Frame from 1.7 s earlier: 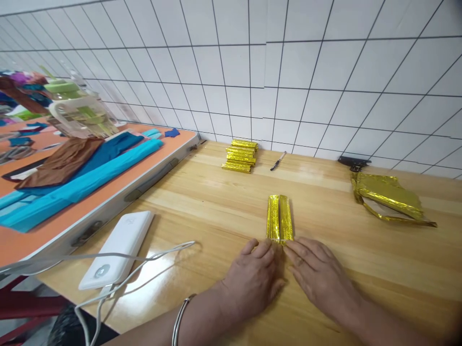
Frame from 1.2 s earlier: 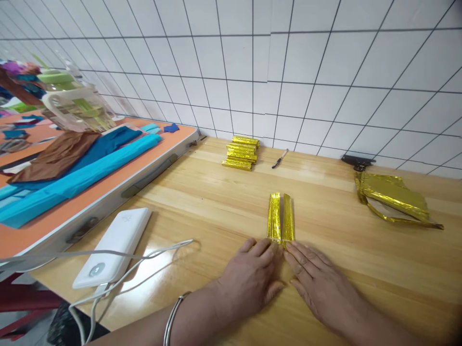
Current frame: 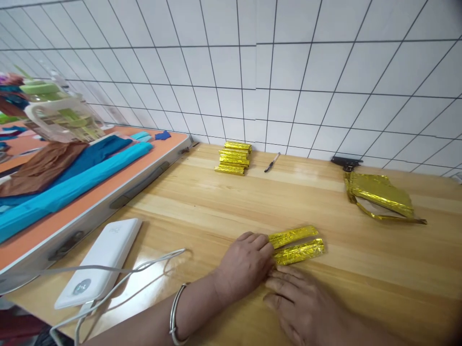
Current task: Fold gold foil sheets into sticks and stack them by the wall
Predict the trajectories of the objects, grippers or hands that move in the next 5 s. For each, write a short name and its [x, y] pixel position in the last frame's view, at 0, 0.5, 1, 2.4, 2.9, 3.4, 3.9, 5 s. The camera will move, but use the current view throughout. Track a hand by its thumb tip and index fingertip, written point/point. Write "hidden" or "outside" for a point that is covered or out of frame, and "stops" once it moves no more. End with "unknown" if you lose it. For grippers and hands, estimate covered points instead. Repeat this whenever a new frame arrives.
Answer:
folded gold foil sheet: [295, 246] [282, 248] [275, 255] [274, 254] [275, 254] [276, 256] [274, 252] [271, 250]
left hand: [273, 257]/[269, 258] [264, 231]/[271, 230] [262, 231]/[269, 228] [277, 264]/[270, 231] [275, 264]/[274, 229] [277, 265]/[271, 227] [273, 260]/[276, 227] [271, 275]/[277, 239]
right hand: [280, 303]/[266, 300] [310, 268]/[300, 254] [291, 234]/[272, 224] [286, 241]/[273, 228] [291, 241]/[275, 228] [288, 240]/[275, 222] [284, 239]/[271, 225] [299, 270]/[278, 255]

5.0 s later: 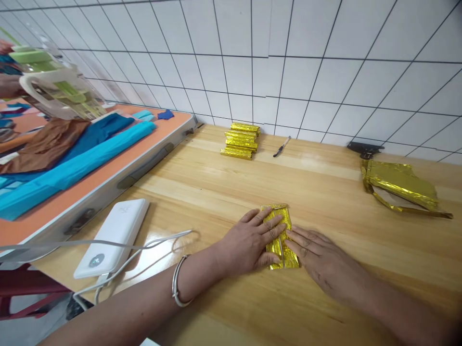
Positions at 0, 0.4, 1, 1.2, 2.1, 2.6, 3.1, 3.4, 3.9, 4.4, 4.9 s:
right hand: [308, 259]/[287, 242] [310, 263]/[292, 248] [308, 272]/[291, 251] [307, 245]/[292, 231] [295, 225]/[281, 213] [310, 268]/[290, 261] [307, 269]/[296, 267] [305, 267]/[296, 265] [301, 259]/[296, 260] [300, 255]/[299, 262] [301, 256]/[302, 262]

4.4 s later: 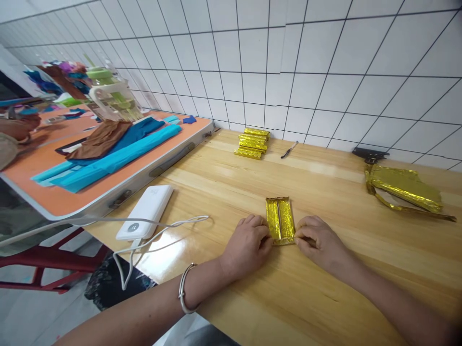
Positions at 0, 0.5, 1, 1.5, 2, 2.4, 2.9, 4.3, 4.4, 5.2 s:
folded gold foil sheet: [280, 221] [279, 221] [279, 221] [280, 221] [278, 222] [277, 221] [278, 220] [281, 206] [281, 205] [286, 207]
left hand: [271, 239]/[269, 244] [271, 238]/[269, 242] [273, 241]/[270, 243] [276, 273]/[276, 267] [264, 277]/[280, 258] [258, 274]/[276, 259] [262, 275]/[278, 262] [265, 222]/[276, 201] [267, 224]/[277, 203] [267, 212]/[266, 210]
right hand: [299, 238]/[298, 244] [300, 240]/[301, 245] [299, 240]/[299, 243] [300, 241]/[297, 239] [294, 277]/[280, 252] [295, 275]/[283, 251] [304, 274]/[288, 248] [304, 220]/[290, 205] [304, 221]/[291, 204] [308, 229]/[298, 214]

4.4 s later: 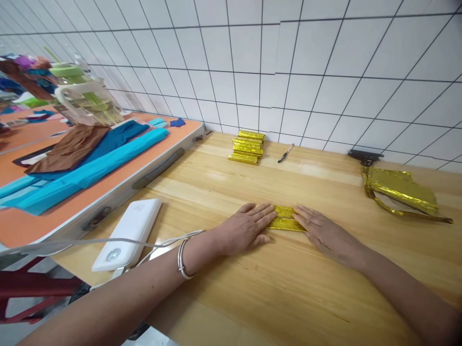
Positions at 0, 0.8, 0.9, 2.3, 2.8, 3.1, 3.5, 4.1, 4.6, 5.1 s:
left hand: [270, 240]/[279, 215] [269, 226]/[268, 223] [269, 227]/[270, 225] [266, 222]/[269, 226] [269, 219]/[268, 225] [267, 219]/[265, 221] stops
right hand: [308, 233]/[294, 215] [313, 241]/[301, 225] [314, 242]/[302, 226] [316, 234]/[313, 237] [315, 233]/[313, 236] stops

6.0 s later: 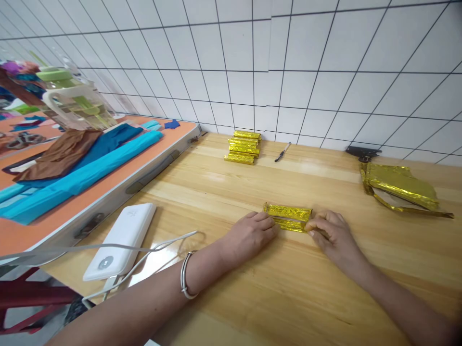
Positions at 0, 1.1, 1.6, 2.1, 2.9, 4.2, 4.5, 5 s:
left hand: [274, 237]/[280, 233] [272, 237]/[285, 230] [270, 237]/[284, 230] [268, 234]/[278, 234] [265, 230]/[273, 233] [264, 227]/[268, 230] stops
right hand: [314, 231]/[307, 229] [319, 239]/[299, 230] [321, 237]/[317, 235] [316, 235]/[311, 235] [317, 235]/[311, 232] [320, 238]/[313, 234] [320, 241]/[312, 237] [320, 242]/[311, 236]

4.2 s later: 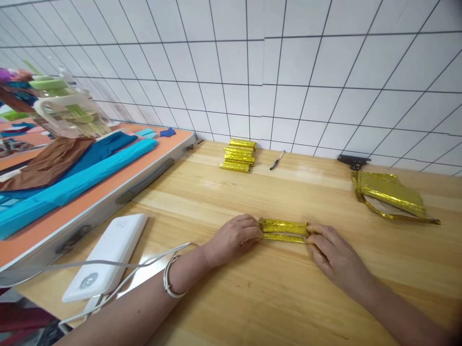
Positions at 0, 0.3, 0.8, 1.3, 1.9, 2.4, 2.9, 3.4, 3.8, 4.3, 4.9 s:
left hand: [259, 237]/[263, 240] [258, 238]/[263, 241] [257, 240]/[264, 242] [258, 231]/[261, 230] [259, 228]/[261, 228] [259, 223]/[260, 225] [260, 224]/[258, 223] [256, 224]/[259, 227] [255, 223]/[260, 225] [259, 222]/[262, 222] [264, 245]/[268, 245]
right hand: [314, 247]/[307, 243] [314, 250]/[306, 246] [314, 251]/[305, 245] [315, 239]/[311, 240] [312, 234]/[309, 236] [311, 230]/[311, 234] [310, 232]/[311, 236] [313, 233]/[309, 234] [313, 235]/[310, 236] [317, 233]/[308, 229] [315, 250]/[305, 248]

